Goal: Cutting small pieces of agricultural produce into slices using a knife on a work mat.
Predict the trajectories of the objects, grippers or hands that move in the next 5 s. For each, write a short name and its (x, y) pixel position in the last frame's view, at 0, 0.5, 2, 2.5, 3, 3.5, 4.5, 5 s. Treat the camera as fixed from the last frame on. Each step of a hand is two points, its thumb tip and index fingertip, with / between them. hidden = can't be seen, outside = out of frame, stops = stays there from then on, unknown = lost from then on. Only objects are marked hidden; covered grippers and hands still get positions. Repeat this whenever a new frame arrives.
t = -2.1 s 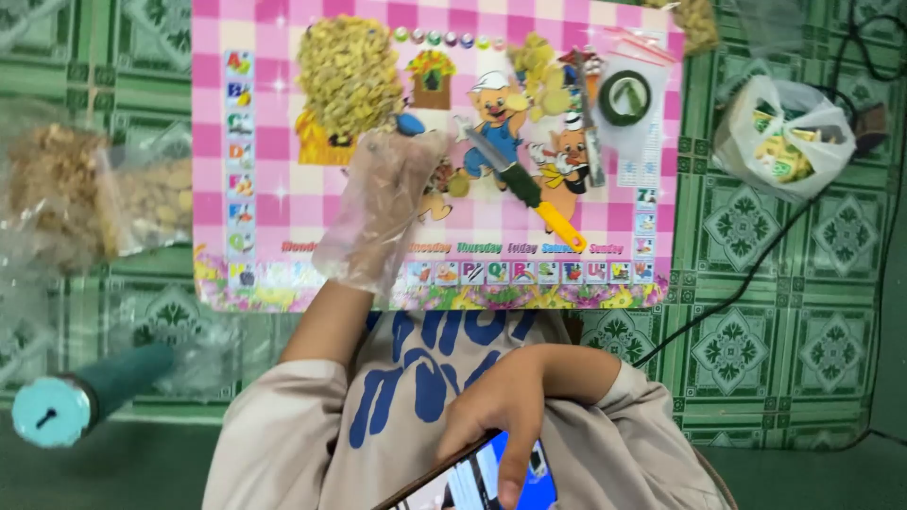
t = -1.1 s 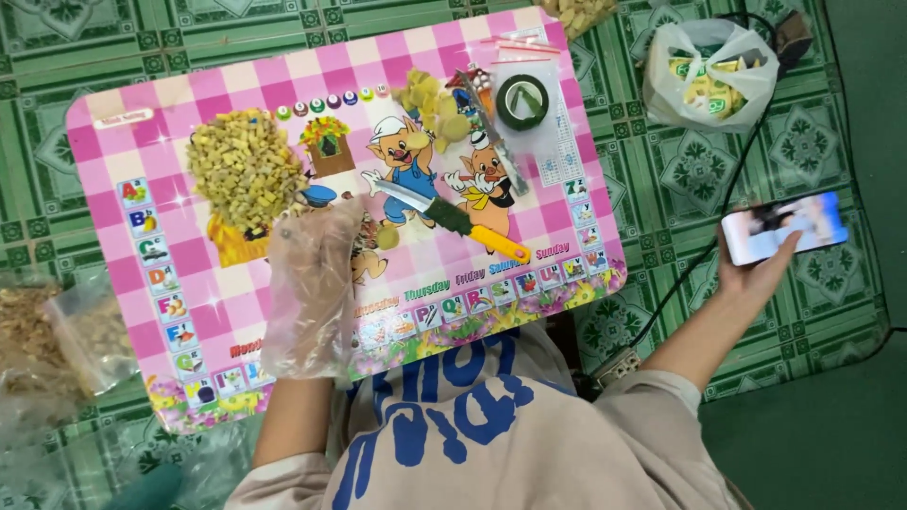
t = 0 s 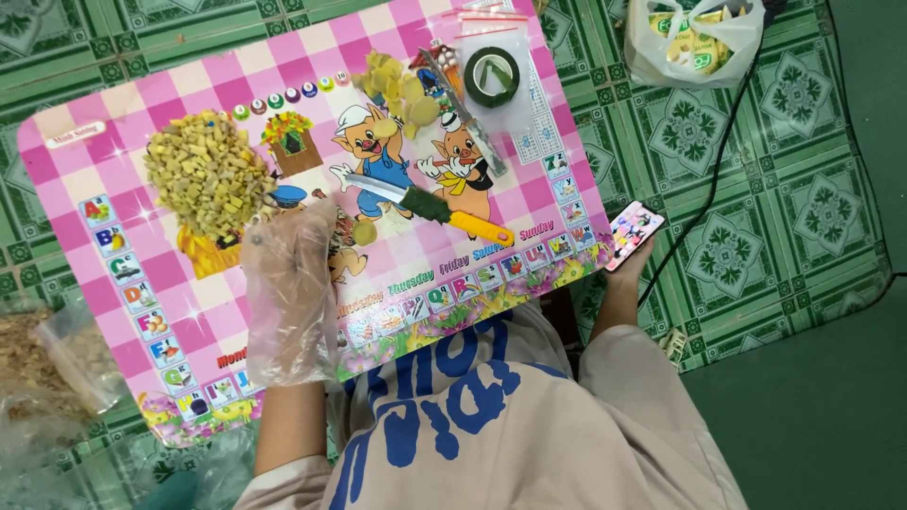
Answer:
knife with yellow and green handle: (425, 205) (425, 205) (425, 205) (430, 220) (419, 241) (421, 236) (416, 227) (421, 232)
left hand: (318, 218)/(330, 207) (316, 213)/(332, 242) (269, 227)/(277, 258) (272, 247)/(269, 204) (271, 246)/(274, 204) (365, 252)/(346, 195) (357, 256)/(333, 186) (354, 244)/(343, 207)
right hand: (657, 229)/(637, 215) (620, 234)/(609, 233) (542, 172)/(542, 146) (489, 239)/(484, 218) (474, 246)/(472, 232) (479, 246)/(487, 235) (485, 229)/(494, 220) (483, 241)/(495, 234)

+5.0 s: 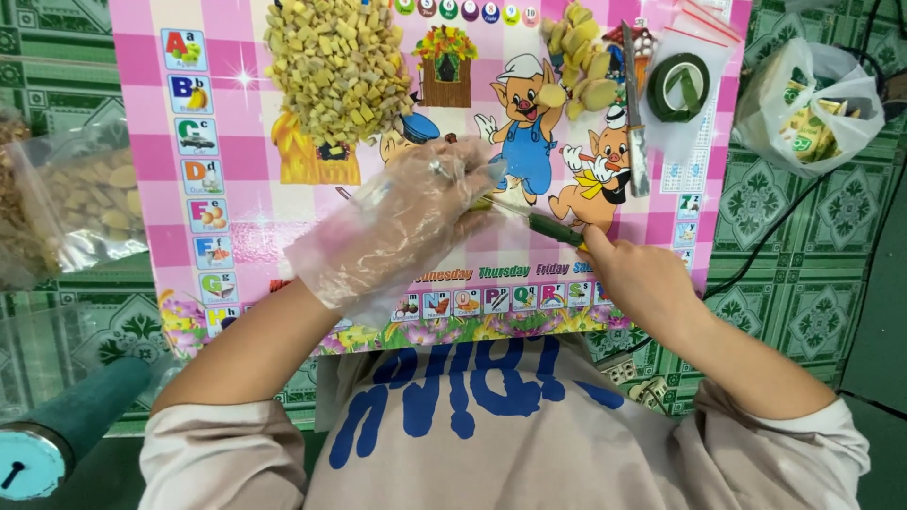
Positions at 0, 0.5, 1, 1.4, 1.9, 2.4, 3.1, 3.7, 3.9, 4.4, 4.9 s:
knife with yellow and green handle: (553, 228) (557, 241) (582, 254) (585, 243) (552, 212) (551, 211) (550, 214) (586, 233) (574, 244) (533, 236) (541, 234)
left hand: (492, 221)/(500, 176) (494, 216)/(481, 202) (495, 212)/(505, 179) (481, 242)/(501, 158) (485, 238)/(495, 167) (489, 240)/(486, 182) (495, 219)/(486, 187) (488, 238)/(494, 176) (479, 248)/(498, 158) (470, 252)/(498, 169) (489, 217)/(496, 183)
right hand: (588, 251)/(600, 248) (597, 264)/(608, 264) (624, 280)/(647, 272) (632, 258)/(638, 241) (599, 228)/(605, 208) (599, 225)/(603, 213) (586, 234)/(604, 227) (621, 259)/(636, 255) (613, 260)/(628, 254) (576, 253)/(588, 231) (580, 258)/(593, 232)

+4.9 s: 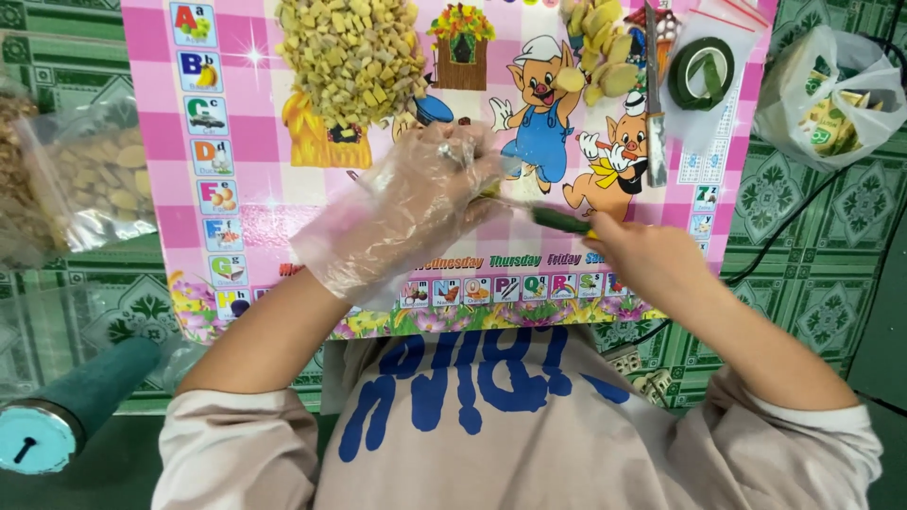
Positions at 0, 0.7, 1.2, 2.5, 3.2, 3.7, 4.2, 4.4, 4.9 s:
knife with yellow and green handle: (558, 220) (590, 224) (568, 224) (541, 233) (542, 234) (574, 244) (542, 240) stops
left hand: (500, 201)/(509, 164) (485, 190)/(495, 155) (491, 202)/(499, 152) (510, 221)/(516, 131) (513, 226)/(524, 166) (512, 246)/(513, 151) (500, 243)/(509, 135) stops
right hand: (591, 245)/(606, 219) (616, 257)/(632, 251) (592, 258)/(597, 227) (565, 259)/(577, 256) (567, 263)/(579, 256) (601, 279)/(611, 269) (560, 274)/(567, 265) stops

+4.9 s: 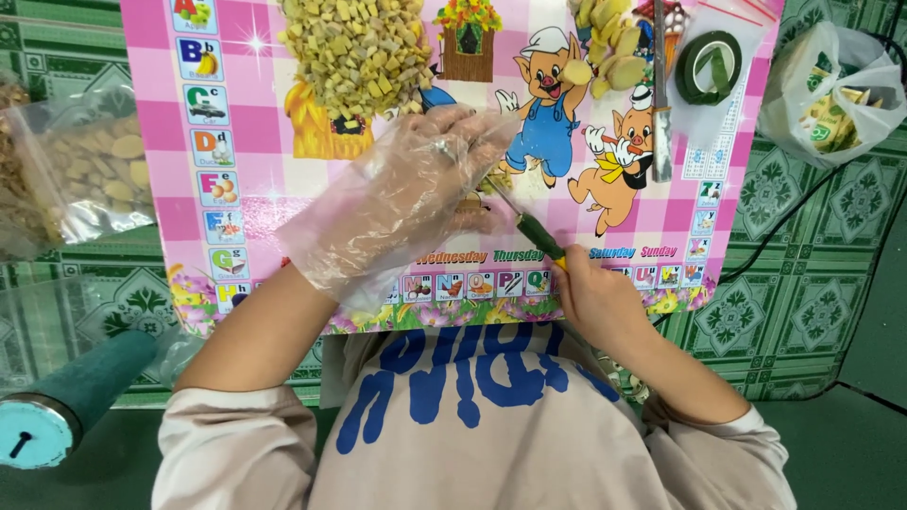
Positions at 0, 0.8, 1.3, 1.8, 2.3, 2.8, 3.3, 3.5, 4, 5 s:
knife with yellow and green handle: (539, 235) (559, 238) (655, 229) (644, 220) (602, 213) (602, 212) (690, 198) (692, 194) (583, 216) (553, 237)
round yellowish ginger slice: (577, 72) (577, 72) (577, 72) (577, 72) (577, 72) (577, 72) (589, 76) (566, 97) (495, 162) (497, 191)
left hand: (498, 233)/(513, 134) (505, 205)/(521, 169) (508, 226)/(531, 133) (469, 121)/(454, 109) (490, 98)/outside (477, 103)/outside (597, 80)/(594, 75) (585, 127)/(585, 89) (492, 199)/(490, 110) (505, 215)/(513, 133)
right hand: (554, 268)/(565, 263) (588, 270)/(603, 260) (675, 268)/(687, 258) (660, 256)/(661, 240) (612, 237)/(621, 227) (608, 234)/(619, 227) (667, 228)/(659, 222) (667, 225)/(659, 220) (599, 241)/(610, 224) (581, 261)/(598, 252)

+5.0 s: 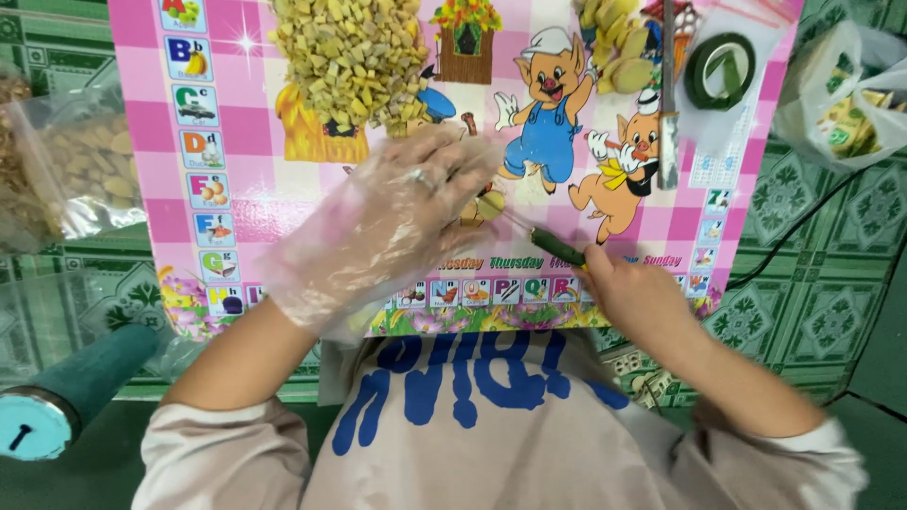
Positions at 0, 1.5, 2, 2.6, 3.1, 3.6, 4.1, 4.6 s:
knife with yellow and green handle: (554, 245) (557, 230) (571, 238) (615, 245) (611, 241) (571, 251) (581, 250) (593, 254)
left hand: (498, 230)/(505, 147) (491, 222)/(500, 181) (491, 224)/(516, 174) (487, 223)/(493, 182) (490, 214)/(481, 182) (482, 233)/(491, 156) (483, 237)/(498, 170) (457, 219)/(475, 184)
right hand: (582, 270)/(599, 261) (594, 260)/(601, 230) (603, 265)/(623, 245) (646, 267)/(675, 265) (637, 269)/(643, 254) (621, 286)/(584, 246) (631, 278)/(590, 245) (645, 277)/(597, 247)

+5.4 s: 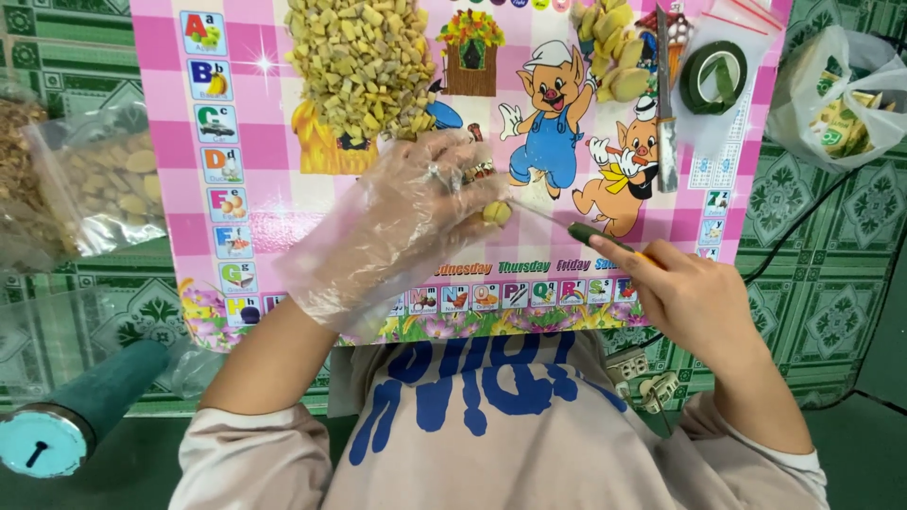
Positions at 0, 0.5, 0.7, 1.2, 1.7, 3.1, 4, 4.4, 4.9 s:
knife with yellow and green handle: (592, 237) (568, 235) (568, 235) (561, 237) (556, 233) (549, 233) (566, 235) (575, 238) (567, 239)
left hand: (490, 222)/(503, 181) (491, 271)/(495, 165) (497, 258)/(501, 160) (496, 234)/(507, 177) (523, 240)/(519, 164) (526, 287)/(498, 218) (530, 298)/(497, 214) (527, 298)/(495, 215) (520, 298)/(495, 232)
right hand: (646, 264)/(602, 230) (611, 255)/(565, 238) (612, 256)/(566, 241) (606, 262)/(559, 241) (596, 263)/(555, 229) (591, 262)/(552, 234) (599, 263)/(568, 234) (606, 268)/(577, 237) (610, 264)/(573, 241)

